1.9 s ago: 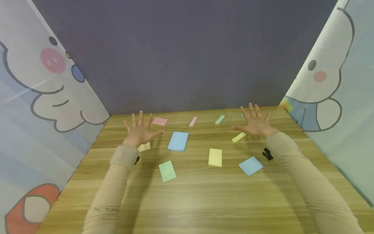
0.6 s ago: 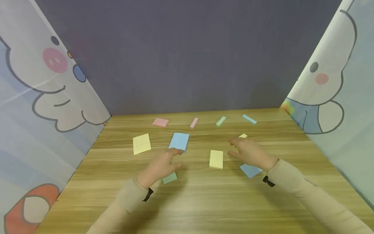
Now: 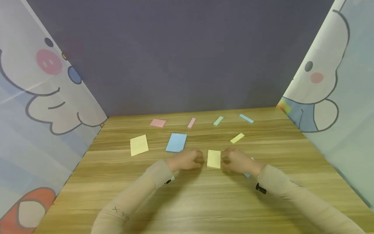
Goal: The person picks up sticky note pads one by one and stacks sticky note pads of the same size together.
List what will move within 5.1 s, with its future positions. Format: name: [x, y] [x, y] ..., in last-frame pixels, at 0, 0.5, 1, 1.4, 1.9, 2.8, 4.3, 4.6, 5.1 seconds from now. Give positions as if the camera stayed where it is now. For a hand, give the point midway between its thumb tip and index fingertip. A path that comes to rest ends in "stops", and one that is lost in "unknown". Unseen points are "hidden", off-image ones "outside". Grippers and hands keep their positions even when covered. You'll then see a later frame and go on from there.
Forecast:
small yellow sticky note pad: [214, 159] [214, 159] [215, 160] [214, 160] [213, 159] [209, 152] stops
left hand: [202, 164] [211, 164] [211, 166] [210, 167] [209, 166] [205, 157] [175, 156] [168, 171] [164, 181]
right hand: [222, 164] [221, 170] [221, 168] [219, 166] [219, 165] [214, 157] stops

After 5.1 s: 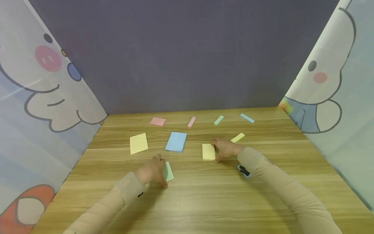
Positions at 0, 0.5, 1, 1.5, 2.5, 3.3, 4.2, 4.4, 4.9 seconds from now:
small green sticky note pad: [167, 172] [168, 169] [167, 170] [167, 170] [170, 167] [168, 168] [173, 166] [174, 165] [173, 162]

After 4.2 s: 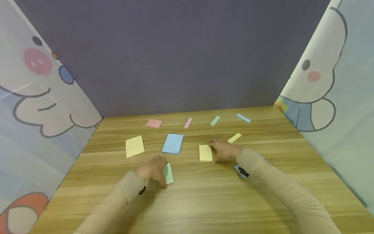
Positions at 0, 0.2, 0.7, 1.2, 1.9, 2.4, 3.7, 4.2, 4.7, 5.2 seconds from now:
small green sticky note pad: [167, 174] [168, 173] [168, 172] [170, 172] [176, 165] [185, 161] [200, 153] [204, 152] [207, 153] [207, 153]
left hand: [164, 181] [164, 180] [165, 179] [166, 178] [173, 171] [181, 165] [197, 154] [201, 155] [205, 155] [206, 155]

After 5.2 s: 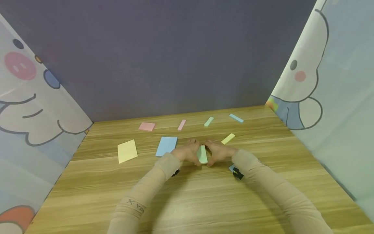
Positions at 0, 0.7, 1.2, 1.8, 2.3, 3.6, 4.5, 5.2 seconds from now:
left hand: [201, 157] [201, 156] [200, 156] [196, 157] [196, 157] [196, 160] [196, 157] [171, 129]

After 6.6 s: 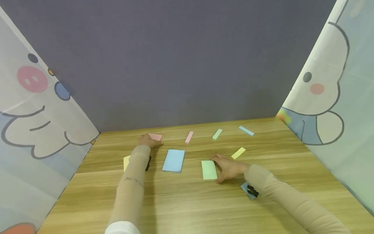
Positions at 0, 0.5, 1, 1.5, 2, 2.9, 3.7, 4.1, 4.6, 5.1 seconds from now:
small pink sticky note pad: [155, 138] [154, 137] [155, 139] [155, 139] [157, 137] [160, 135] [167, 136] [175, 138] [186, 143] [196, 151]
left hand: [152, 141] [151, 142] [152, 142] [153, 142] [154, 140] [158, 138] [166, 136] [175, 139] [187, 146] [196, 154]

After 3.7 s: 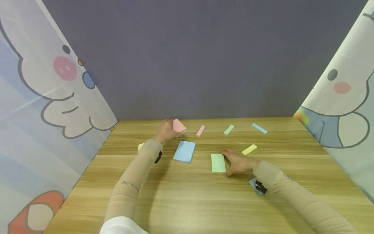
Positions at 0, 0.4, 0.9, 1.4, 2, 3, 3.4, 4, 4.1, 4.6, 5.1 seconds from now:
small pink sticky note pad: [179, 127] [186, 129] [196, 134] [205, 142] [215, 153] [218, 162] stops
left hand: [178, 127] [186, 130] [197, 138] [205, 146] [214, 156] [217, 165] stops

